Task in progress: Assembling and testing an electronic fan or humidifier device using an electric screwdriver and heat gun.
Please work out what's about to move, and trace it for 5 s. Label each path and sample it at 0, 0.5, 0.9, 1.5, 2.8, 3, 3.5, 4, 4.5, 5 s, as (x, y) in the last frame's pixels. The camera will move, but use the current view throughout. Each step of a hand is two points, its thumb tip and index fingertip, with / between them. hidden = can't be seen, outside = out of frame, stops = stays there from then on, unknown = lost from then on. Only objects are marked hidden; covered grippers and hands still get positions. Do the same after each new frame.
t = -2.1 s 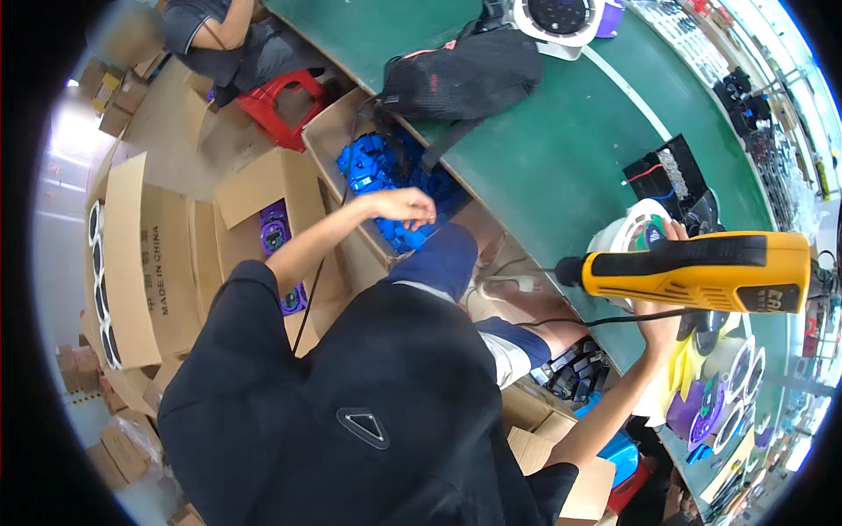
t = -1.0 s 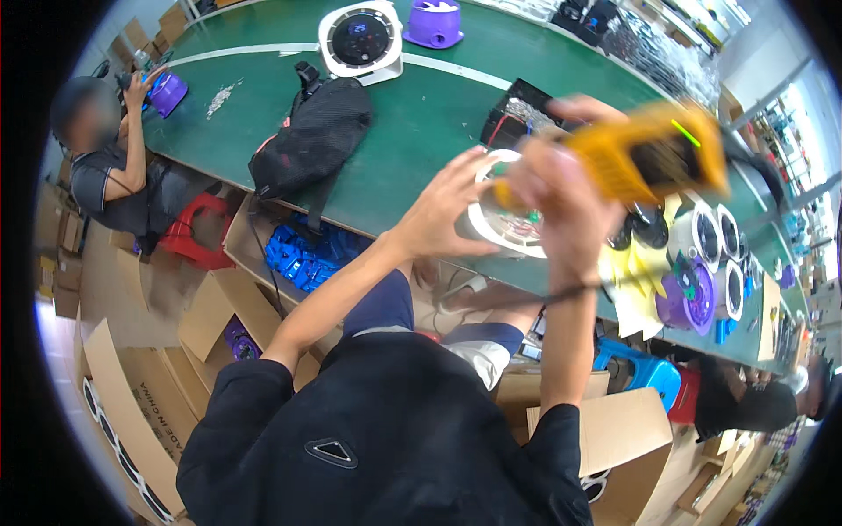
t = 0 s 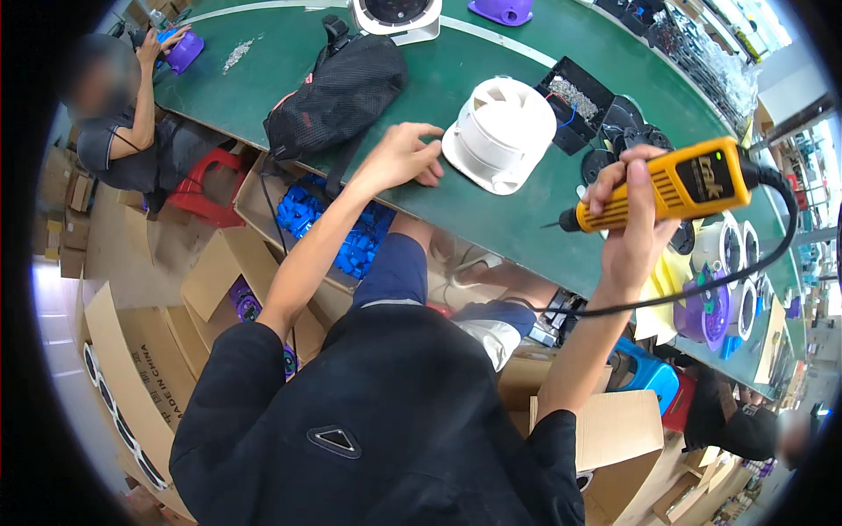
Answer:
yellow electric screwdriver: (662, 188) (666, 127) (665, 125) (646, 105) (629, 109) (658, 102) (656, 98) (675, 121) (683, 186) (675, 204)
left hand: (444, 137)/(449, 134) (535, 119)/(551, 110) (536, 118)/(550, 114) (464, 286)/(500, 279) (325, 235)/(341, 236) (533, 143)/(535, 58) (530, 131)/(547, 108) (527, 161)/(539, 150) (532, 160)/(525, 152) (577, 94)/(567, 55)
right hand: (630, 161)/(630, 154) (640, 81)/(627, 87) (639, 77)/(625, 86) (610, 61)/(590, 70) (612, 36)/(598, 56) (618, 62)/(601, 71) (610, 62)/(597, 73) (651, 86)/(645, 86) (678, 159)/(679, 149) (666, 180)/(673, 169)

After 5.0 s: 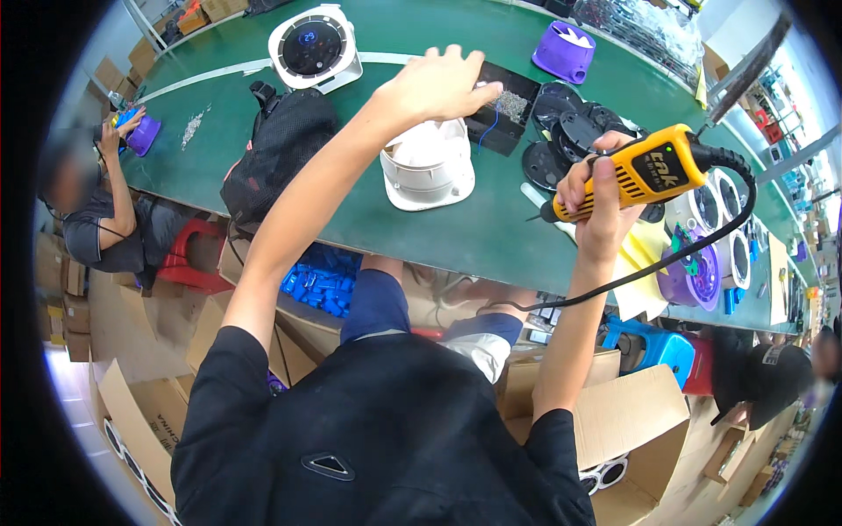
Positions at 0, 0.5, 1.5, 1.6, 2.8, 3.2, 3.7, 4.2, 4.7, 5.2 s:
yellow electric screwdriver: (629, 176) (612, 169) (539, 91) (534, 90) (516, 75) (569, 89) (623, 120) (624, 137) (618, 141) (574, 140)
left hand: (497, 95)/(482, 58) (438, 165)/(470, 99) (463, 163)/(467, 115) (463, 163)/(468, 115) (459, 165)/(462, 116) (453, 173)/(472, 144) (449, 204)/(459, 197) (424, 215)/(422, 210) (421, 209)/(414, 204) (460, 145)/(450, 98)
right hand: (594, 155)/(602, 141) (590, 147)/(589, 137) (506, 70)/(496, 79) (497, 70)/(486, 70) (466, 78)/(464, 74) (534, 72)/(516, 38) (588, 102)/(586, 74) (594, 119)/(588, 88) (588, 128)/(578, 95) (537, 128)/(536, 112)

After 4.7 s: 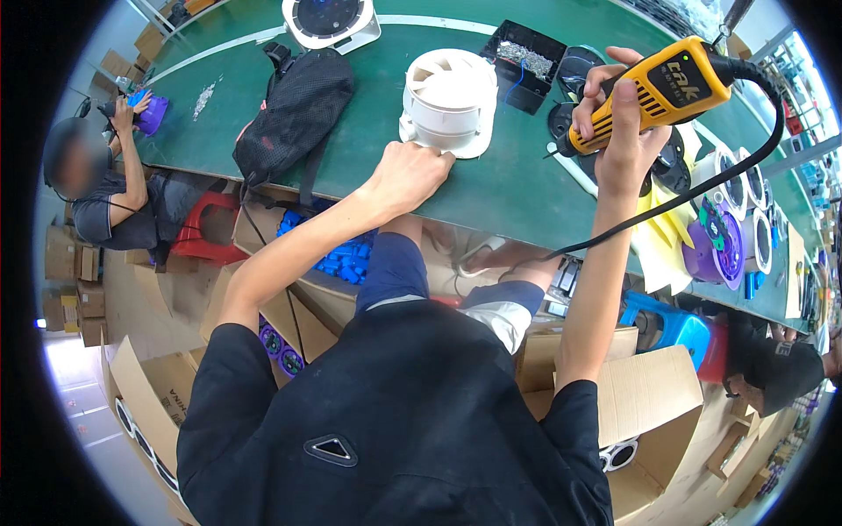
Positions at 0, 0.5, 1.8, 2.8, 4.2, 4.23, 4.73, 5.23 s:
yellow electric screwdriver: (649, 95) (603, 92) (551, 28) (564, 44) (540, 12) (547, 13) (605, 55) (610, 95)
white round fan housing: (449, 103) (450, 107) (427, 112) (427, 111) (424, 109) (424, 109) (423, 106) (403, 97)
left hand: (442, 169)/(435, 164) (483, 104)/(470, 57) (454, 102)/(465, 60) (459, 101)/(466, 60) (452, 96)/(465, 64) (453, 98)/(467, 69) (467, 123)/(467, 115) (444, 89)/(441, 90)
right hand: (618, 78)/(605, 49) (565, 78)/(563, 64) (523, 3)/(514, 9) (548, 16)/(532, 19) outside outside (585, 39)/(561, 30) (590, 85)/(572, 72)

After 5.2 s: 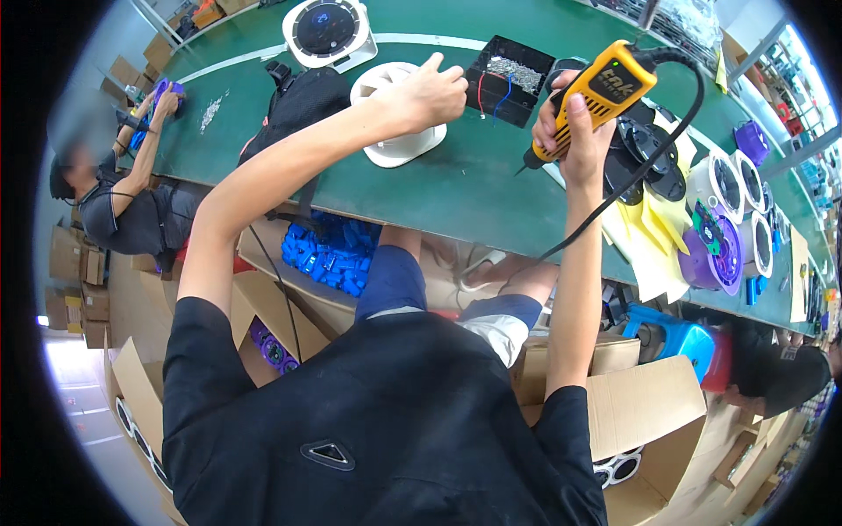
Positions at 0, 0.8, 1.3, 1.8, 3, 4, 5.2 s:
yellow electric screwdriver: (592, 103) (592, 105) (599, 117) (597, 109) (598, 124) (570, 97) (507, 45)
white round fan housing: (397, 113) (398, 113) (398, 113) (398, 113) (398, 113) (401, 135) (417, 152)
left hand: (437, 105)/(435, 106) (467, 172)/(468, 169) (501, 98)/(506, 94) (447, 75)/(451, 72) (500, 47)/(506, 44) (416, 149)/(443, 90) (441, 156)/(469, 111)
right hand: (570, 94)/(555, 82) (566, 103)/(554, 91) (577, 114)/(563, 97) (578, 109)/(561, 93) (567, 123)/(561, 105) (543, 84)/(533, 83) (477, 21)/(465, 39)

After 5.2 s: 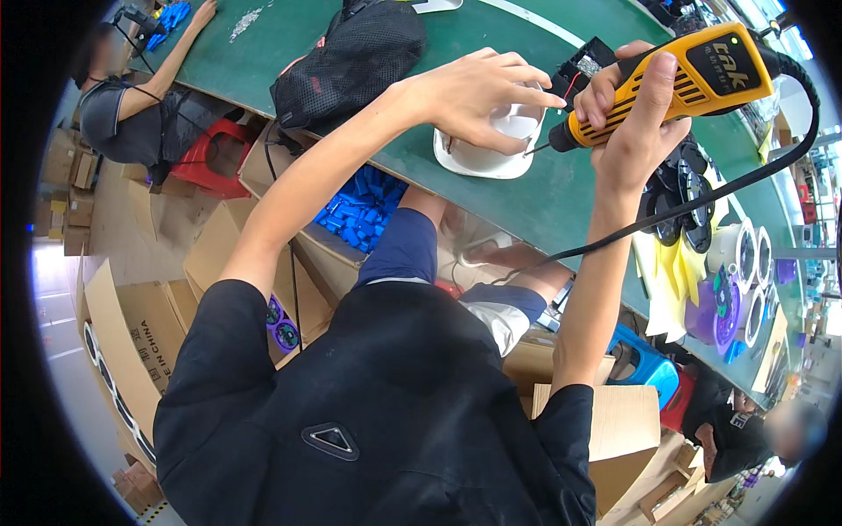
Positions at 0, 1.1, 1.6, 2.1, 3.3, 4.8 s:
yellow electric screwdriver: (664, 87) (666, 93) (659, 75) (669, 86) (772, 131) (761, 117)
white round fan housing: (489, 129) (489, 130) (490, 130) (492, 128) (491, 111) (509, 13)
left hand: (515, 142)/(557, 106) (513, 142)/(554, 107) (514, 149)/(548, 115) (515, 141)/(547, 113) outside (511, 49)/outside
right hand: (659, 55)/(615, 51) (656, 62)/(617, 59) (660, 91)/(591, 68) (642, 77)/(595, 58) (788, 135)/(761, 90) (765, 111)/(739, 82)

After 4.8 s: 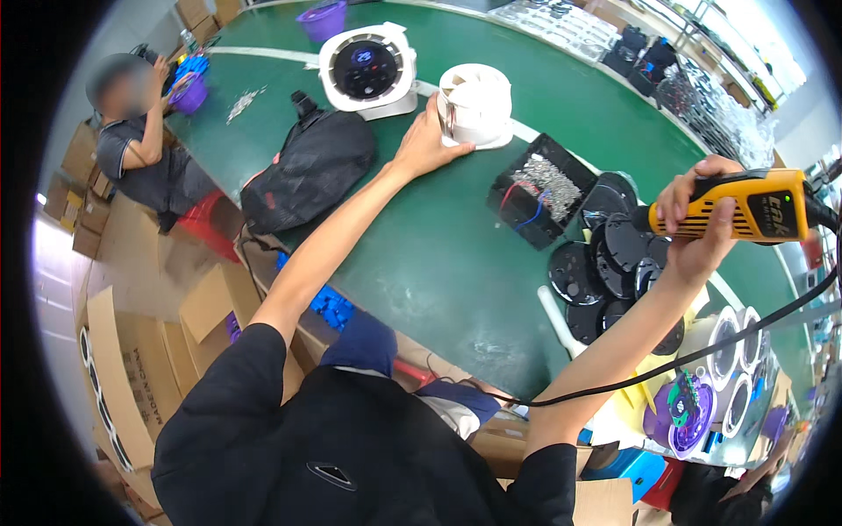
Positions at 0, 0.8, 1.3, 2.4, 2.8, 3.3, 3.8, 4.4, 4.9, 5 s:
yellow electric screwdriver: (726, 206) (675, 176) (650, 206) (641, 198) (447, 206) (429, 172) (425, 292) (456, 247) stops
white round fan housing: (475, 107) (566, 76) stops
white round fan housing with black face: hidden hidden hidden hidden outside outside outside outside (606, 424) (578, 344)
left hand: (472, 147)/(437, 90) (524, 58)/(535, 63) (454, 425)/(489, 431) (508, 154)/(557, 101) (474, 134)/(510, 106) (434, 200)/(495, 129) (449, 315)/(488, 240) (410, 315)/(460, 188) (381, 251)/(390, 231) (380, 238)/(388, 223)
right hand: (730, 199)/(699, 163) (647, 182)/(646, 143) (667, 133)/(661, 123) (574, 199)/(612, 175) (545, 472)/(565, 469) (476, 518)/(467, 520) (524, 452)/(523, 456) outside (651, 459)/(643, 450) (652, 383)/(642, 376)

